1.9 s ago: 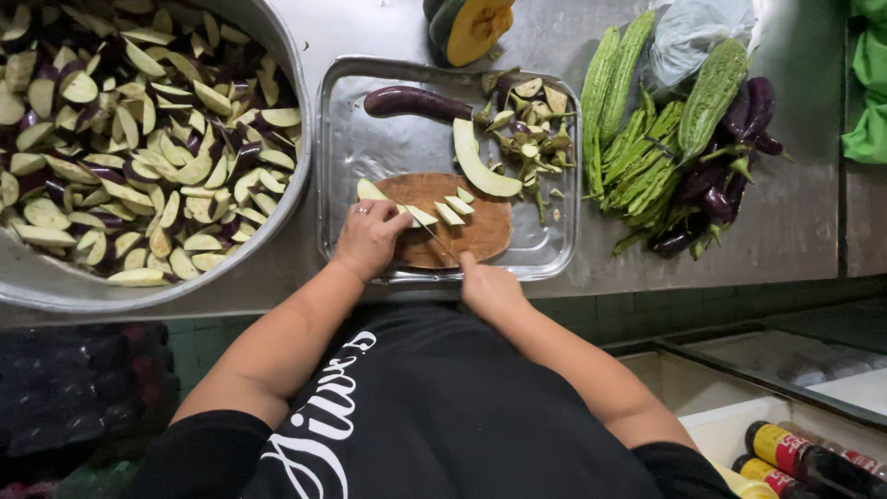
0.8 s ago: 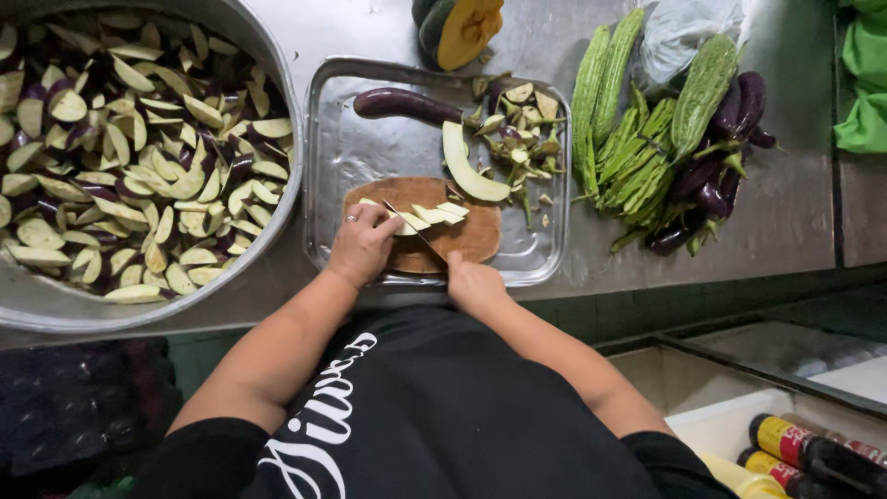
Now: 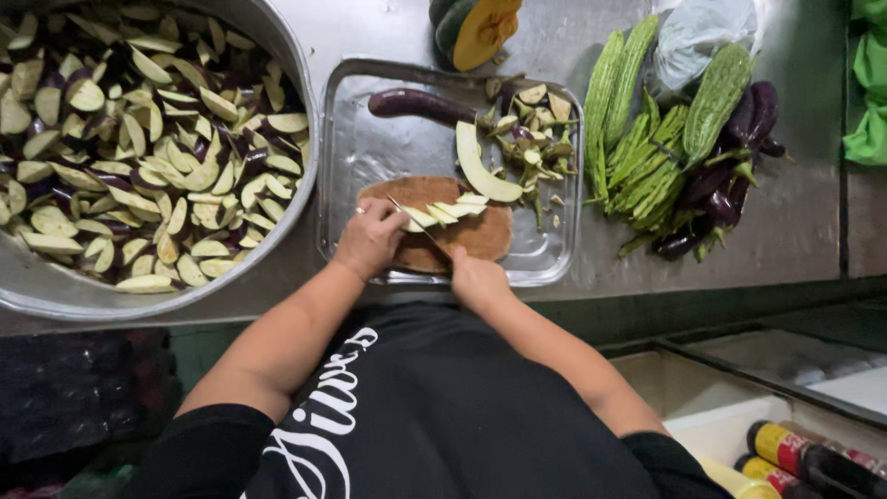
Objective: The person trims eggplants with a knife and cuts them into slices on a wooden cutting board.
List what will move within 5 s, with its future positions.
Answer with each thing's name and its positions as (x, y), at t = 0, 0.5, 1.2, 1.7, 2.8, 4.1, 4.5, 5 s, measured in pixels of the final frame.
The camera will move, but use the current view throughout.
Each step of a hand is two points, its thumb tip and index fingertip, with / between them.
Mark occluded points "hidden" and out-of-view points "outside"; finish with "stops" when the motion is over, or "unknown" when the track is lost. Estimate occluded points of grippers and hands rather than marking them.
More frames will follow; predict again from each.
kitchen knife: (432, 240) (451, 256) (433, 252) (502, 260) (450, 236) (480, 225) (488, 201) (475, 201)
short eggplant half: (388, 216) (392, 219) (397, 226) (440, 223) (313, 138) hidden hidden hidden
small eggplant slice: hidden hidden hidden hidden (376, 230) (442, 226) (468, 228) (476, 237)
left hand: (398, 231)/(405, 221) (396, 232)/(395, 221) (394, 235)/(394, 229) (441, 266)/(440, 208) (312, 162)/(298, 150) (430, 233)/(429, 216) (466, 238)/(458, 221) (472, 238)/(462, 222)
right hand: (461, 267)/(463, 263) (465, 284)/(475, 277) (448, 274)/(458, 269) (502, 283)/(502, 282) (460, 269)/(463, 254) (483, 257)/(486, 240) (468, 238)/(487, 225) (474, 235)/(484, 240)

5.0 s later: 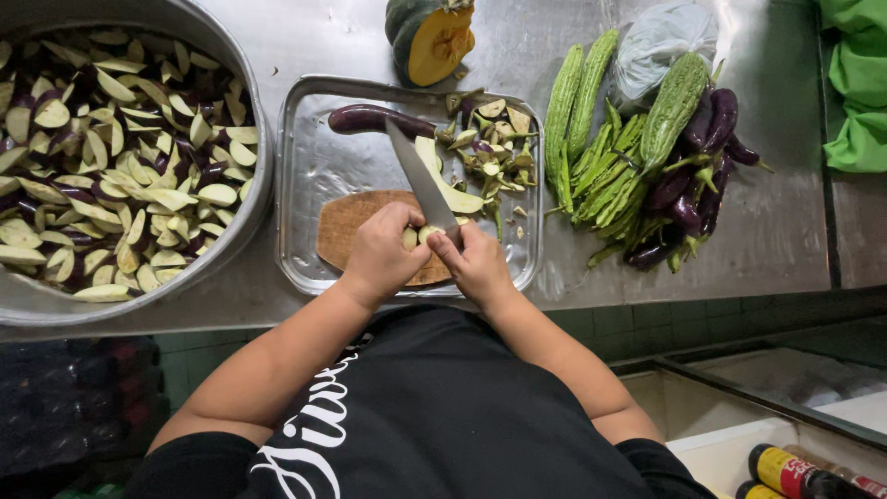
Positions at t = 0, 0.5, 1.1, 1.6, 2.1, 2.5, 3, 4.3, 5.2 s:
kitchen knife: (432, 201) (462, 191) (539, 170) (503, 185) (400, 191) (438, 175) (420, 186) (488, 228) (441, 236)
curved eggplant half: (439, 184) (439, 184) (439, 184) (439, 184) (439, 184) (439, 184) (439, 184) (424, 180) (350, 221)
small eggplant slice: (428, 234) (422, 222) (427, 178) (355, 230) (393, 227) (423, 215) (421, 222) (410, 150) (422, 161)
left hand: (429, 236)/(417, 221) (410, 237)/(406, 221) (457, 183)/(436, 160) (315, 169)/(381, 179) (376, 188)/(385, 176) (419, 232)/(423, 195) (421, 235)/(428, 211) (417, 186)/(426, 176) (374, 234)/(385, 222)
right hand: (432, 234)/(446, 239) (473, 222)/(476, 246) (525, 191)/(537, 203) (485, 224)/(504, 208) (398, 252)/(423, 226) (429, 224)/(459, 216) (428, 229)/(444, 237) (507, 244)/(516, 249) (466, 260)/(469, 253)

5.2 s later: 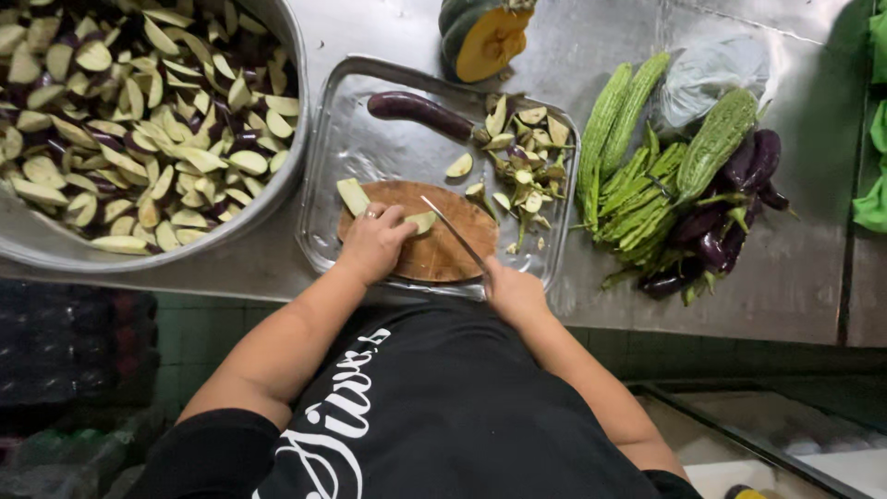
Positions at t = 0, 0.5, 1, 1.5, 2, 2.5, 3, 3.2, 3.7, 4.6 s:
kitchen knife: (466, 247) (464, 264) (467, 273) (457, 270) (461, 266) (439, 260) (433, 252) (435, 257) (430, 255) (428, 265)
curved eggplant half: (380, 218) (399, 211) (395, 221) (391, 220) (391, 220) (389, 213) (386, 214) (380, 214) (378, 213) (379, 227)
left hand: (401, 236)/(415, 225) (409, 235)/(425, 229) (405, 242)/(415, 232) (410, 240)/(414, 235) (398, 236)/(398, 234) (406, 235)/(409, 231) (390, 248)/(398, 232) (395, 235)/(397, 225) (376, 232)/(386, 208) (379, 235)/(380, 233)
right hand: (486, 276)/(490, 269) (495, 296)/(492, 287) (488, 301)/(491, 286) (488, 304)/(485, 291) (476, 296)/(483, 287) (466, 294)/(463, 284) (445, 286)/(455, 277) (449, 291)/(459, 285) (444, 282)/(454, 278) (440, 290)/(452, 282)

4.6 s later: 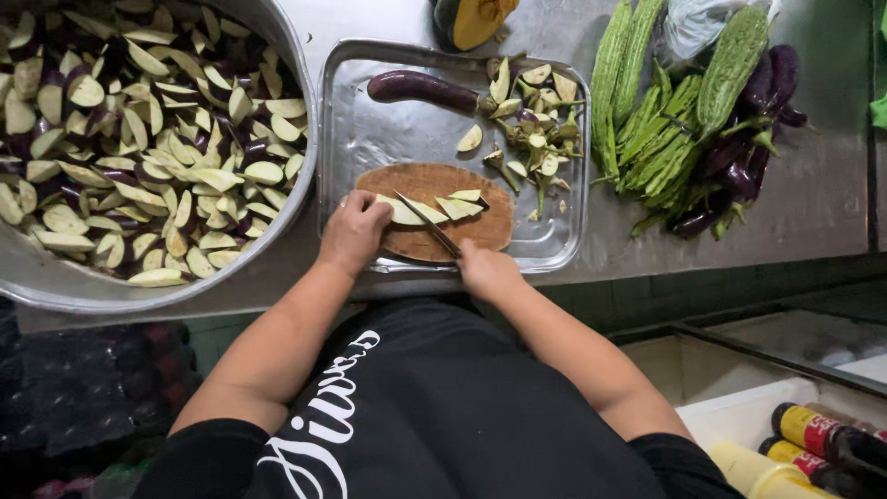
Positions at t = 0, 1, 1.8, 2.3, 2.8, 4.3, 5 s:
kitchen knife: (441, 237) (435, 241) (436, 249) (479, 221) (456, 235) (230, 159) (506, 217)
curved eggplant half: (385, 207) (370, 198) (385, 197) (413, 200) (427, 200) (37, 178) hidden
left hand: (386, 216)/(387, 213) (374, 204)/(374, 200) (363, 207)/(362, 192) (423, 189)/(388, 151) (450, 200)/(437, 189) (48, 147)/(28, 131) (360, 161)/(361, 140)
right hand: (457, 260)/(468, 250) (448, 266)/(457, 255) (451, 279)/(453, 266) (489, 249)/(500, 242) (458, 254)/(455, 245) (263, 195)/(259, 172) (491, 256)/(495, 233)

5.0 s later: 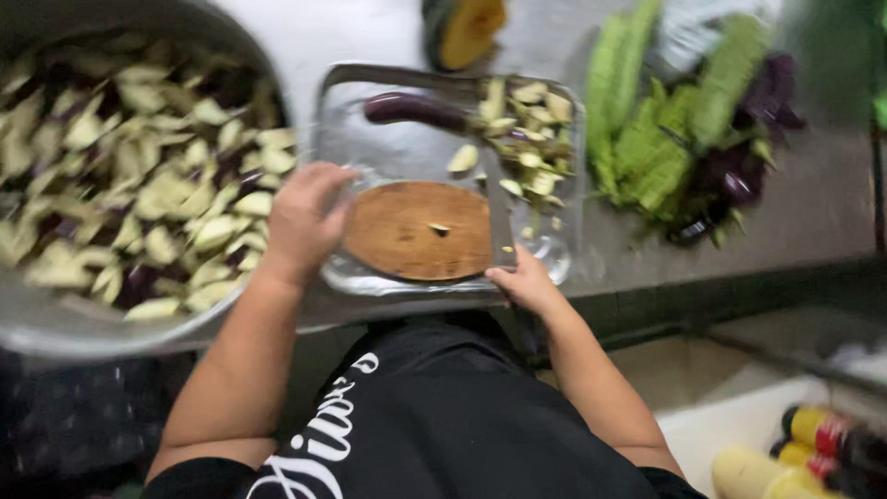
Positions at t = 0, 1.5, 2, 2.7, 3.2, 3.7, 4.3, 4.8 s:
kitchen knife: (502, 233) (490, 227) (488, 234) (484, 241) (487, 249) (459, 235) (466, 248) (464, 252)
long purple eggplant half: (419, 109) (385, 209) (416, 200) (416, 207) (414, 213) (405, 216) (398, 217) (390, 215)
left hand: (347, 193)/(346, 172) (369, 237)/(362, 193) (408, 232)/(407, 204) (448, 214)/(448, 205) (441, 220)/(441, 211) (440, 225)/(442, 216) (426, 223)/(427, 215) (416, 217)/(414, 216)
right hand: (490, 273)/(492, 249) (511, 253)/(510, 240) (509, 262)/(512, 254) (512, 271)/(512, 262) (503, 275)/(510, 265) (483, 261)/(483, 252) (490, 280)/(495, 269) (485, 281)/(492, 274)

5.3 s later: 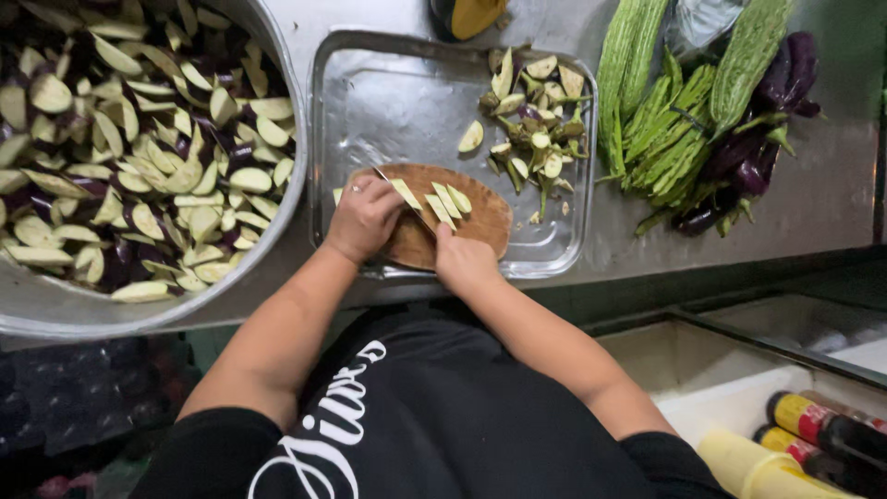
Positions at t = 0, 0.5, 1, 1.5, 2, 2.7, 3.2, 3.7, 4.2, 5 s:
kitchen knife: (419, 216) (451, 242) (432, 233) (432, 234) (444, 238) (437, 242) (411, 239) (511, 217) (502, 215) (478, 213)
long purple eggplant half: (369, 195) (390, 212) (379, 207) (379, 202) (383, 204) (372, 208) (368, 206) (420, 215) (460, 216) (268, 178)
left hand: (400, 206)/(405, 199) (406, 224)/(408, 216) (394, 224)/(400, 217) (387, 211)/(398, 204) (384, 214)/(384, 209) (374, 216)/(373, 211) (372, 213)/(371, 206) (429, 260)/(423, 196) (480, 238)/(477, 214) (229, 144)/(240, 149)
right hand: (446, 245)/(448, 237) (474, 278)/(485, 269) (459, 265)/(465, 257) (459, 267)/(466, 262) (464, 272)/(476, 264) (455, 272)/(467, 266) (435, 265)/(444, 257) (512, 250)/(523, 237) (499, 246)/(507, 230) (483, 247)/(489, 223)

